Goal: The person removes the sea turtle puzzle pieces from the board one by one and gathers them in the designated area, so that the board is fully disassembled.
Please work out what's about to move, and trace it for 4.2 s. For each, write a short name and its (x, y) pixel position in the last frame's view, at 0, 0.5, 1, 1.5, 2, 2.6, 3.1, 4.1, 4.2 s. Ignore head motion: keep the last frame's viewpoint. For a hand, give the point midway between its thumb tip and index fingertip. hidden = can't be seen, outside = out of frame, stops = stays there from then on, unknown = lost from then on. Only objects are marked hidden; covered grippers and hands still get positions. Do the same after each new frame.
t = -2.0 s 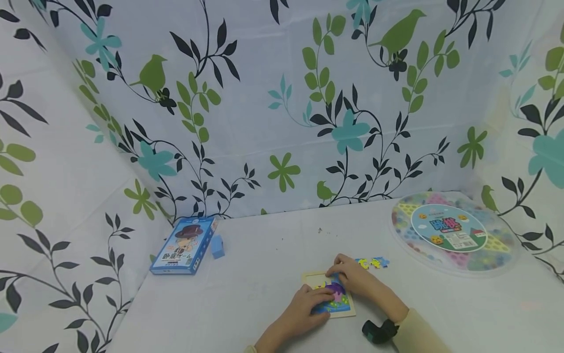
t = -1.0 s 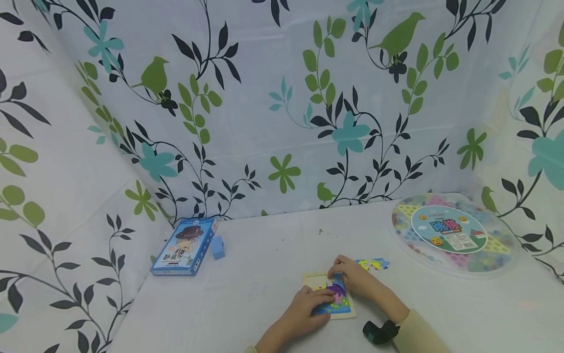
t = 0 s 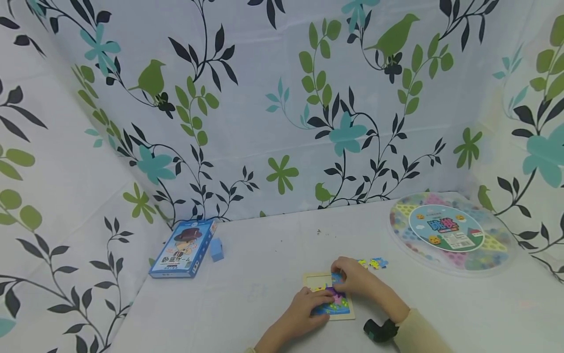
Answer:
blue corner puzzle piece: (337, 277) (337, 277) (344, 269) (378, 260) (390, 258) (394, 260) stops
right hand: (328, 279) (326, 278) (334, 270) (366, 260) (379, 258) (385, 261) (386, 260) (350, 258) (347, 260)

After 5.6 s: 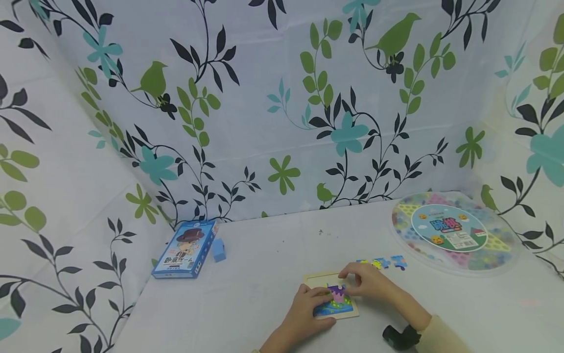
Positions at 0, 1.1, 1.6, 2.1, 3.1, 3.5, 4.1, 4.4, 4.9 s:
purple puzzle piece: (338, 291) (339, 292) (338, 291) (339, 291) (339, 290) (340, 290) (340, 290) (340, 287) (351, 284)
right hand: (337, 283) (334, 291) (334, 289) (337, 290) (337, 289) (339, 290) (339, 289) (339, 287) (350, 284)

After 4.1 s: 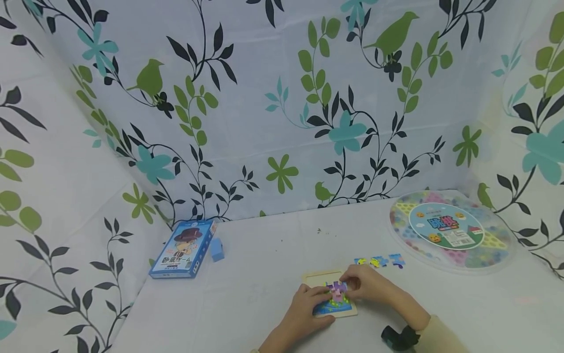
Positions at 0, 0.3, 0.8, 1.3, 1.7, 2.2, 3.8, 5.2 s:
purple puzzle piece: (338, 288) (339, 286) (349, 283) (362, 281) (373, 278) (392, 277) (405, 279) hidden
right hand: (338, 288) (337, 285) (348, 282) (360, 281) (373, 278) (393, 276) (405, 278) (359, 268)

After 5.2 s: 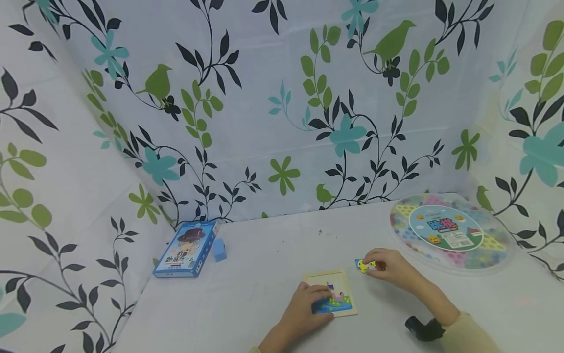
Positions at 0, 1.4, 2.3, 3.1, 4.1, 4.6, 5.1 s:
right hand: (360, 268) (324, 281) (322, 291) (323, 291) (324, 289) (325, 288) (327, 285)

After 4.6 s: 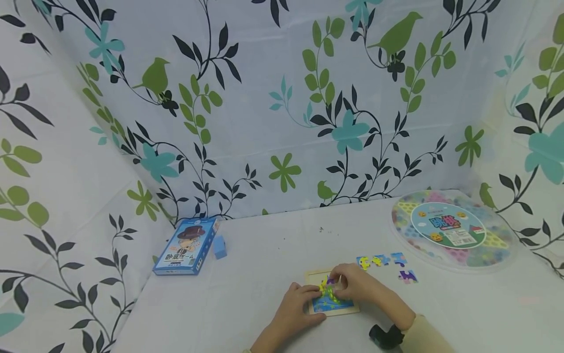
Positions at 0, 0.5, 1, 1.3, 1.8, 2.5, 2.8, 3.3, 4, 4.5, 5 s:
yellow, green and purple puzzle piece: (330, 289) (332, 285) (347, 284) (361, 281) (380, 281) (389, 281) stops
right hand: (326, 286) (329, 283) (345, 280) (358, 280) (376, 278) (387, 279) (385, 279) (385, 279) (380, 275) (366, 269) (343, 267)

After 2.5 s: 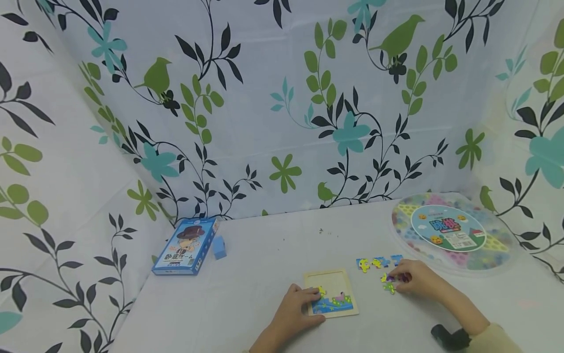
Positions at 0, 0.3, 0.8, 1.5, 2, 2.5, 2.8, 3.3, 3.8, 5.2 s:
right hand: (386, 281) (385, 282) (385, 281) (380, 277) (366, 271) (343, 269) (329, 273) (315, 283) (313, 293) (314, 284)

